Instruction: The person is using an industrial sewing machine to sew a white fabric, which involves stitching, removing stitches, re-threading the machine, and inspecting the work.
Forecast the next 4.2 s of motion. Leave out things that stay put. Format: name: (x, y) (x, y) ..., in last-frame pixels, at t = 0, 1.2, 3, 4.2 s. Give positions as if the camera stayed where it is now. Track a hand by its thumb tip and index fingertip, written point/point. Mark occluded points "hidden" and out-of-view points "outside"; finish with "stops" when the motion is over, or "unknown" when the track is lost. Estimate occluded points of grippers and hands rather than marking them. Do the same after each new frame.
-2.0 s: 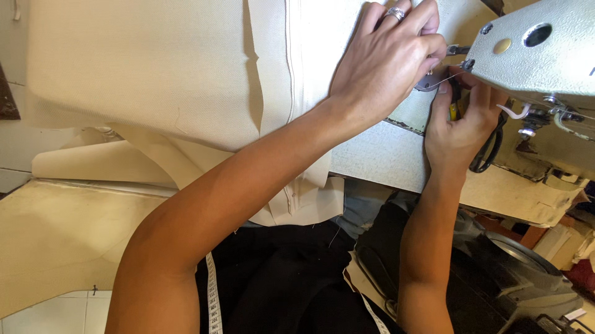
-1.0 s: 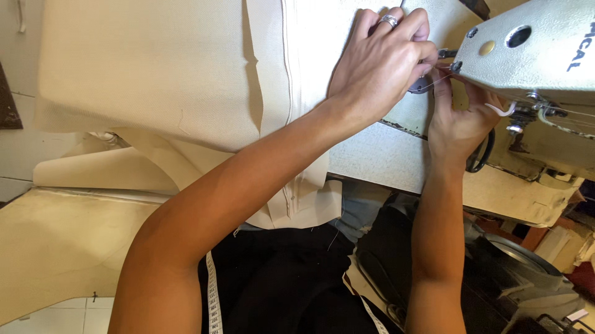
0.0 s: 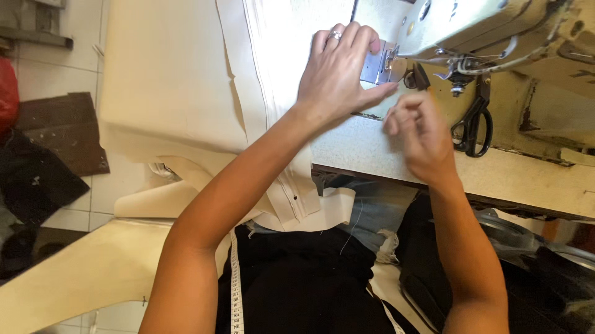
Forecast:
white fabric panel with zipper: (205, 88) (209, 107) (257, 82) (257, 56)
left hand: (397, 84)/(372, 53) (296, 21)/outside (408, 11)/outside (382, 103)/(386, 52)
right hand: (397, 110)/(392, 116) (309, 172)/(299, 147) (376, 135)/(387, 103) (577, 157)/outside

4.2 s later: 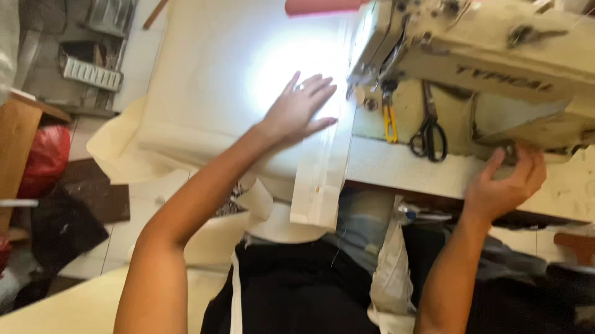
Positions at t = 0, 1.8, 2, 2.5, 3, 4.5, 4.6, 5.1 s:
white fabric panel with zipper: (246, 93) (243, 119) (243, 134) (245, 145) (246, 142) (246, 123) (247, 123) (247, 112)
left hand: (339, 120)/(338, 87) (328, 175)/(340, 146) (313, 256)/(352, 201) (324, 224)/(333, 216) (324, 229)/(329, 219) (310, 179)/(333, 150) (311, 176)/(334, 149) (315, 157)/(336, 132)
right hand: (501, 148)/(519, 145) (551, 177)/outside (361, 203)/(368, 192) (327, 212)/(322, 201) (334, 221)/(323, 204) (343, 183)/(336, 177) (342, 177)/(337, 176) (347, 159)/(340, 160)

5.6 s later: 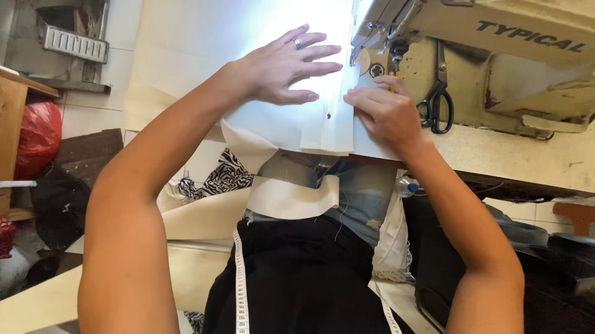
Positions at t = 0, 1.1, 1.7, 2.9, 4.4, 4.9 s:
white fabric panel with zipper: (237, 56) (242, 68) (242, 68) (241, 56) (236, 52) (235, 59)
left hand: (317, 96)/(341, 68) (325, 139)/(335, 128) (331, 141)/(338, 133) (323, 155)/(336, 129) (345, 94)/(349, 52) (330, 105)/(335, 61)
right hand: (354, 101)/(343, 99) (341, 140)/(343, 138) (341, 141)/(339, 134) (528, 121)/(551, 116) (572, 134)/outside unknown

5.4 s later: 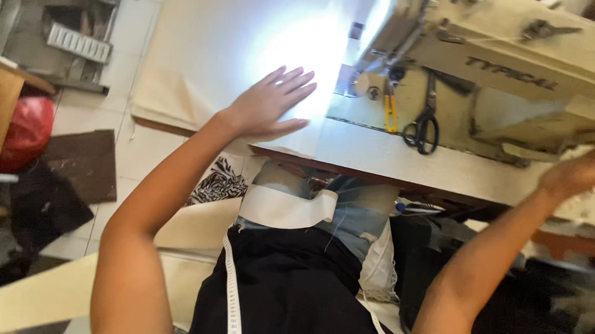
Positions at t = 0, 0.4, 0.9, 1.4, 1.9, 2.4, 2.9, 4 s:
white fabric panel with zipper: (242, 70) (259, 49) (243, 74) (239, 83) (241, 83) (237, 78) stops
yellow-handled thread snips: (390, 107) (390, 107) (383, 105) (343, 129) (347, 125) (340, 120) (337, 119) (327, 64)
left hand: (310, 124)/(320, 86) (305, 142)/(317, 106) (320, 138)/(341, 107) (319, 145)/(326, 110) (318, 147)/(331, 102) (316, 144)/(321, 93) (317, 143)/(320, 93) (326, 22)/(315, 34)
right hand: outside/(593, 142) (406, 119)/(427, 105) (367, 114)/(389, 89) (333, 130)/(348, 127) (333, 123)/(352, 122) (328, 124)/(347, 120) (322, 125)/(343, 119) (324, 65)/(328, 61)

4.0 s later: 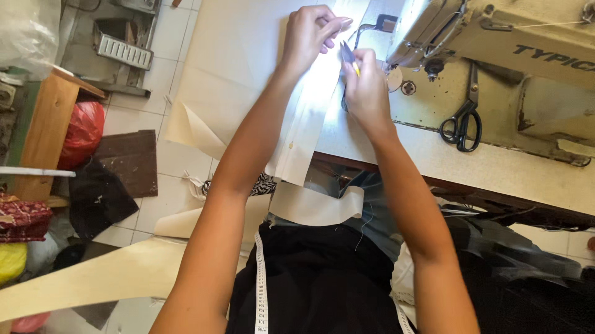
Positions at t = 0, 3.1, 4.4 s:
white fabric panel with zipper: (260, 79) (237, 110) (244, 99)
yellow-handled thread snips: (351, 61) (419, 124) (419, 124)
right hand: (348, 63)/(353, 58) (282, 171)/(287, 125) (324, 137)/(331, 137)

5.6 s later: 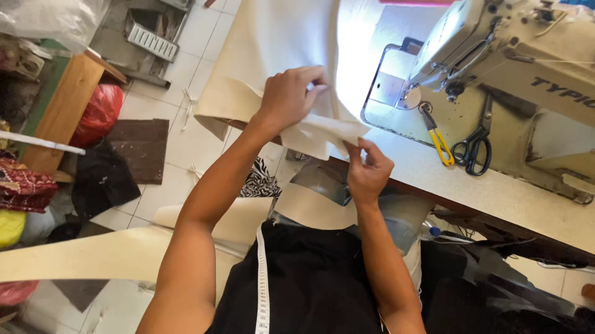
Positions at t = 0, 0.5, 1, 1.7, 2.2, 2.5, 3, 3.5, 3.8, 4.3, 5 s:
white fabric panel with zipper: (279, 65) (295, 68) (293, 80) (278, 83) (276, 90) (278, 87) (278, 83) (280, 74) (269, 87) (275, 88) (277, 95)
left hand: (327, 92)/(321, 92) (378, 131)/(363, 113) (386, 130)/(357, 121) (366, 139)/(343, 116) (369, 109)/(348, 100) (377, 108)/(361, 106) (393, 115)/(383, 102) (336, 107)/(309, 97) (381, 130)/(378, 102) (394, 125)/(361, 104) (382, 118)/(350, 98)
right hand: (351, 141)/(353, 139) (387, 133)/(397, 129) (393, 133)/(391, 128) (389, 130)/(389, 127) (397, 124)/(409, 124) (400, 126)/(404, 127) (410, 121)/(409, 121) (396, 122)/(399, 129) (395, 121)/(400, 128) (412, 115)/(404, 124) (415, 113)/(410, 117)

